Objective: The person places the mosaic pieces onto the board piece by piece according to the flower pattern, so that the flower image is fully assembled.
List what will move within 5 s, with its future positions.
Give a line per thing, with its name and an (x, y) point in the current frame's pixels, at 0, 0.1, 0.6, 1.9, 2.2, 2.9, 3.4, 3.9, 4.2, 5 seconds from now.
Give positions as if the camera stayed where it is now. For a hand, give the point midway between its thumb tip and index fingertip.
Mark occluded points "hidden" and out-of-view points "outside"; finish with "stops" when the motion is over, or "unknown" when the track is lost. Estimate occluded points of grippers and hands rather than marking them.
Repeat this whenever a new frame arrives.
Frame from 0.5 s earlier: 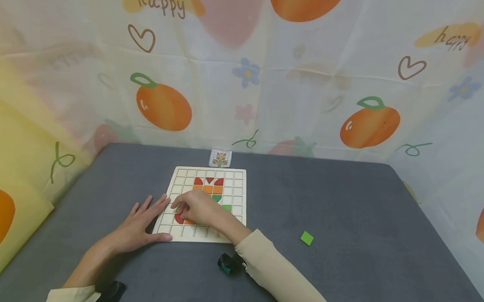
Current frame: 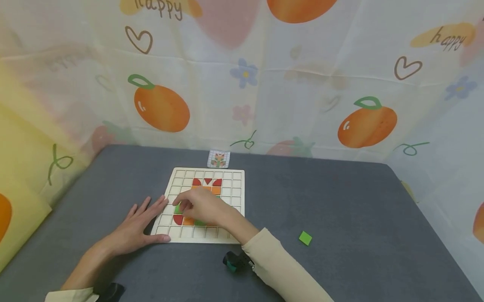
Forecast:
green square mosaic piece: (306, 238) (306, 238) (306, 238) (306, 238) (306, 238) (307, 236) (297, 231) (283, 228) (276, 227) (249, 221)
right hand: (176, 209) (180, 208) (206, 208) (283, 225) (296, 233) (296, 231) (289, 226) (274, 224) (267, 222) (241, 214)

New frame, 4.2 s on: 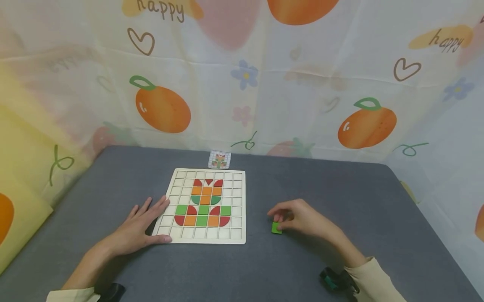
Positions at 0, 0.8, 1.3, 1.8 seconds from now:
green square mosaic piece: (277, 227) (250, 221) (234, 222) (208, 226)
right hand: (268, 223) (242, 215) (224, 216) (202, 221)

